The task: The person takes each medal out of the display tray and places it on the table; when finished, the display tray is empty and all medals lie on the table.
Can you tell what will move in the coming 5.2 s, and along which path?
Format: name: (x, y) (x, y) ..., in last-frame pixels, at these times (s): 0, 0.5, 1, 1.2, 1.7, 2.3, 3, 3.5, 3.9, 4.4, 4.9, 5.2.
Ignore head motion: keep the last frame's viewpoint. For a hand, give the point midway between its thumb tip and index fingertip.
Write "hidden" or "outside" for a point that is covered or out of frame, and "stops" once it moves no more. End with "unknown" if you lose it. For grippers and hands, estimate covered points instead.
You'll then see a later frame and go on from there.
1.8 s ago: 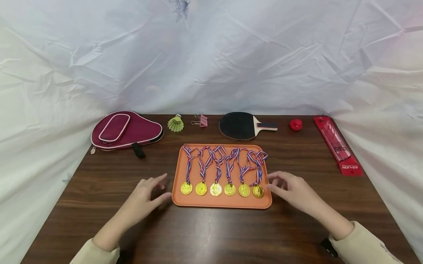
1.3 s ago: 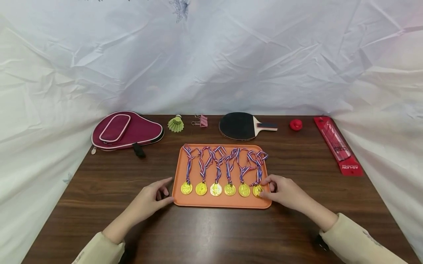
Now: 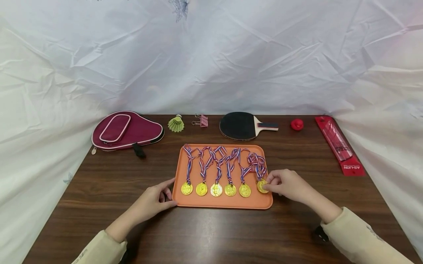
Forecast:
gold medal with striped ribbon: (263, 186) (275, 168) (290, 150) (289, 163) (286, 179) stops
gold medal with striped ribbon: (245, 191) (245, 191) (245, 191) (245, 191) (245, 191) (245, 191) (245, 191) (245, 191) (245, 191) (245, 193) (253, 180) (262, 169)
right hand: (268, 189) (280, 168) (296, 151) (294, 162) (292, 179) (293, 174) (260, 181) (249, 188) (248, 193) (251, 193) (259, 179) (270, 170)

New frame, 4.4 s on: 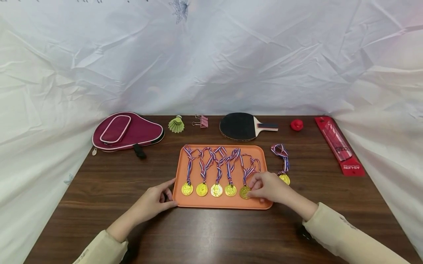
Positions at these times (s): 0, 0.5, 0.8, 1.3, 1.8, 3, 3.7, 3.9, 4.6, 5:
gold medal with striped ribbon: (245, 193) (253, 180) (262, 169) (291, 158) (305, 168) (308, 183) stops
right hand: (251, 193) (259, 180) (270, 170) (299, 157) (312, 166) (313, 172) (260, 173) (247, 177) (236, 190) (234, 192)

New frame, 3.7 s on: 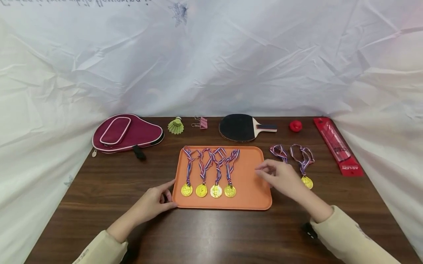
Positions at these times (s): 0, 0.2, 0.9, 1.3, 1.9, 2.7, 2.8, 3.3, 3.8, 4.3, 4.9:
gold medal with striped ribbon: (230, 191) (230, 191) (230, 191) (230, 191) (231, 190) (236, 190) (237, 190) (245, 183) (270, 175) (312, 175) (337, 193)
right hand: (259, 173) (246, 177) (235, 190) (234, 192) (233, 192) (239, 192) (241, 190) (247, 181) (274, 173) (319, 174) (345, 193)

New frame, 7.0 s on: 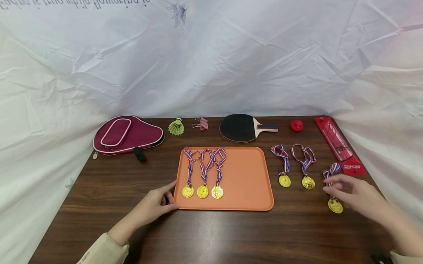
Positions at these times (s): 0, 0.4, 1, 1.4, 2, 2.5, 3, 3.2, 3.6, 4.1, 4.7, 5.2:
gold medal with striped ribbon: (188, 191) (188, 191) (188, 191) (188, 191) (188, 191) (187, 191) (186, 192) (186, 190) (177, 181) (157, 177) (156, 197) (155, 197)
right hand: (328, 187) (280, 178) (269, 174) stops

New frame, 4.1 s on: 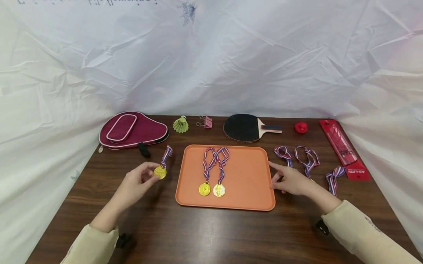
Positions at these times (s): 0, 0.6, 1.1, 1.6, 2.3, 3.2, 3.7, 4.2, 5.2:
gold medal with striped ribbon: (160, 172) (159, 192) stops
gold medal with striped ribbon: (204, 189) (204, 189) (204, 189) (204, 189) (205, 190) (205, 193) (196, 187) (168, 174) (128, 197)
left hand: (158, 174) (158, 193) (157, 190) (183, 186) (204, 190) (204, 196) (194, 189) (165, 176) (124, 199)

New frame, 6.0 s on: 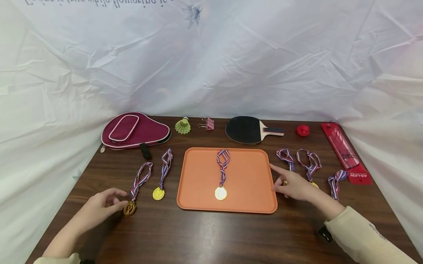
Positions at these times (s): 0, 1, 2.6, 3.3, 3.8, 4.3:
gold medal with striped ribbon: (221, 193) (221, 193) (218, 195) (198, 170) (164, 163) (121, 170)
left hand: (127, 201) (215, 191) (218, 194) (198, 171) (160, 163) (117, 171)

